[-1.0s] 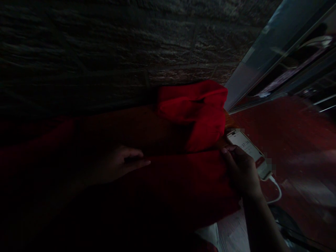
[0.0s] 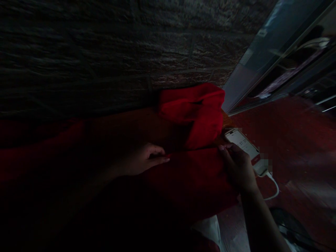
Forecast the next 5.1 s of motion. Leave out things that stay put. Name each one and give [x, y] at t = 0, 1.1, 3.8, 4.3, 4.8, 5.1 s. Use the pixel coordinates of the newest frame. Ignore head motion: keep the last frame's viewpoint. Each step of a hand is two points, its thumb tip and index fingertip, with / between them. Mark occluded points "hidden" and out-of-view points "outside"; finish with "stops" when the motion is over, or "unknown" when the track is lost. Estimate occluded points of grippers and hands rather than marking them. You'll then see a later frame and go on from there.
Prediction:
long red fringed scarf: [118, 200] [118, 197] [92, 233] [87, 236] [86, 234] [81, 235]
left hand: [171, 159]/[163, 165] [170, 159]/[162, 166] [96, 181]/[82, 189] [94, 172]/[88, 183] [131, 166]/[131, 168] [131, 166]/[128, 168]

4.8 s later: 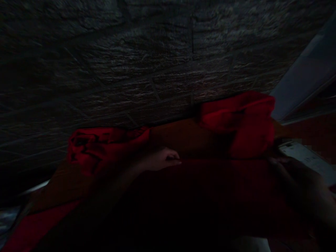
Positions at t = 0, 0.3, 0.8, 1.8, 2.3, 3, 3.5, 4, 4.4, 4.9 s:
right hand: [272, 164]/[269, 164] [275, 156]/[271, 154] unknown

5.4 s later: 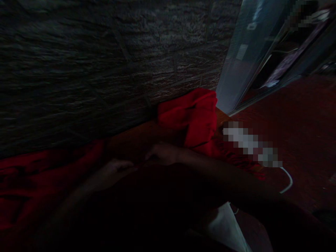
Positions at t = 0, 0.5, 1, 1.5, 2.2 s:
long red fringed scarf: [113, 216] [115, 219] [110, 232] [105, 239] outside
right hand: [145, 166]/[146, 166] [144, 165]/[146, 166] [143, 168]/[148, 171] [142, 172]/[149, 171] [139, 174]/[147, 172]

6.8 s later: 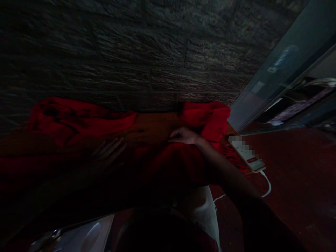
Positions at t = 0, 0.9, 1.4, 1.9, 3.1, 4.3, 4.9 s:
long red fringed scarf: [118, 175] [113, 180] [111, 179] [116, 177] [130, 173] [149, 162] [171, 148]
left hand: [124, 165]/[128, 147] [106, 161]/[113, 148] [143, 163]/[150, 148] [166, 148]/[162, 145] [181, 143]/[175, 147] [202, 144]/[201, 137] [245, 138]/[243, 139]
right hand: [167, 142]/[168, 142] [173, 150]/[173, 147] [191, 149]/[191, 145] [221, 156]/[219, 151] unknown

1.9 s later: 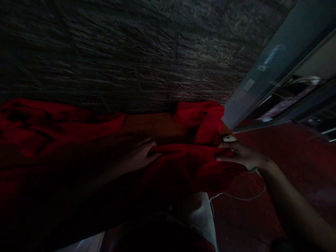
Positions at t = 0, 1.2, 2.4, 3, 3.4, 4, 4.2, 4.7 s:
long red fringed scarf: [102, 190] [119, 185] [140, 171] [164, 156] [166, 156] [169, 154] [171, 152] [179, 152]
left hand: [160, 153]/[156, 149] [175, 147]/[169, 150] [198, 147]/[197, 139] [243, 140]/[240, 142] [250, 143]/[249, 143] [246, 137]/[253, 139] [247, 138]/[258, 141] [248, 137]/[258, 140]

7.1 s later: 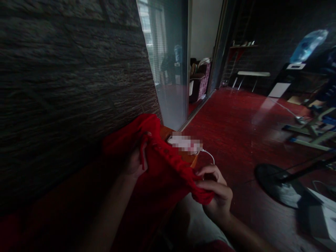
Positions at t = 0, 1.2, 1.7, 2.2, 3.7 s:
long red fringed scarf: [134, 224] [123, 236] outside outside outside
left hand: [147, 139]/[150, 138] [169, 132]/[169, 134] [171, 136]/[174, 134] [158, 152]/[153, 137] outside
right hand: [192, 187]/[192, 186] [190, 154]/[190, 148] unknown

